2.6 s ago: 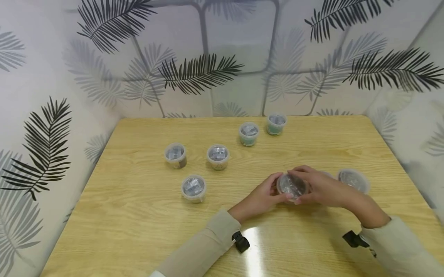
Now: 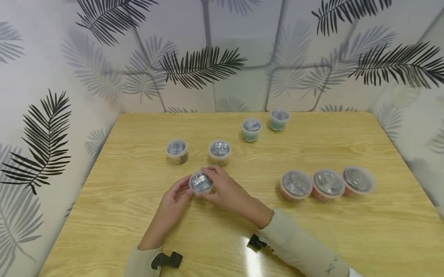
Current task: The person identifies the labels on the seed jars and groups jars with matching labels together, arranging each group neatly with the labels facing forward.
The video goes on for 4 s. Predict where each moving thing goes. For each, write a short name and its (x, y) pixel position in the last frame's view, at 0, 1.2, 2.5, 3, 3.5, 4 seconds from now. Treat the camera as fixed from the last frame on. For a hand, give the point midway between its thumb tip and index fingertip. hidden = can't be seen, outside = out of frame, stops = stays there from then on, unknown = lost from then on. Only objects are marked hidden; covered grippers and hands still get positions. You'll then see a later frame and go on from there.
right hand: (203, 177) (214, 175) (206, 180) (202, 179) (204, 180) (199, 179)

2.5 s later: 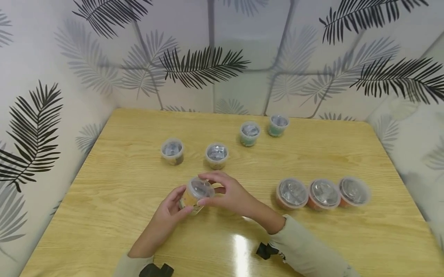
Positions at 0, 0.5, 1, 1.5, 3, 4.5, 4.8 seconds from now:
small jar with yellow label: (197, 195) (194, 191) (195, 194) (189, 196) (182, 204) stops
left hand: (195, 191) (193, 190) (190, 187) (187, 180) (176, 171) (209, 149) (210, 149)
right hand: (203, 184) (199, 183) (201, 184) (195, 182) (199, 173) (217, 151) (218, 151)

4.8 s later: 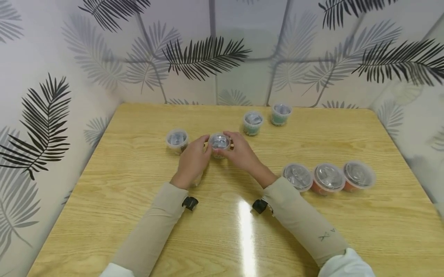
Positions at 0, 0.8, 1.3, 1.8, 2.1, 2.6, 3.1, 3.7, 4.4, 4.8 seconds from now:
small jar with yellow label: (219, 145) (223, 154) (223, 164) (220, 167) (217, 169) (217, 169) stops
left hand: (213, 139) (219, 142) (218, 155) (219, 161) (220, 164) (220, 165) (221, 165) (214, 160) (185, 137) (185, 137)
right hand: (221, 141) (226, 144) (223, 157) (219, 163) (215, 166) stops

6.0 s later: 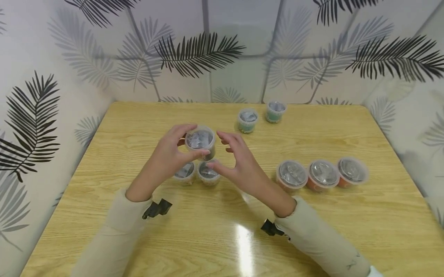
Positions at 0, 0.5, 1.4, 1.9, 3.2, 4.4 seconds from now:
small jar with yellow label: (201, 143) (206, 148) (220, 152) (220, 153) (215, 159) (203, 153)
left hand: (205, 138) (211, 142) (209, 149) (215, 154) (211, 151) (203, 148)
right hand: (214, 148) (213, 149) (224, 144) (224, 144) (223, 148) (213, 149)

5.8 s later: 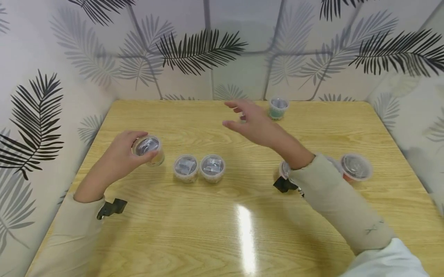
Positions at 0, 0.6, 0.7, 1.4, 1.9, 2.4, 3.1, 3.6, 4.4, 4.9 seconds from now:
small jar with yellow label: (149, 150) (157, 164) (158, 165) stops
small jar with teal label: (250, 117) (250, 117) (250, 117) (248, 118) (248, 120) (248, 121) (234, 145) (223, 158) stops
left hand: (160, 144) (166, 155) (167, 156) (170, 159) (170, 159) (168, 152) (208, 157) (215, 162) stops
right hand: (225, 115) (254, 108) (254, 108) (247, 112) (245, 116) (245, 115) (241, 134) (235, 147) stops

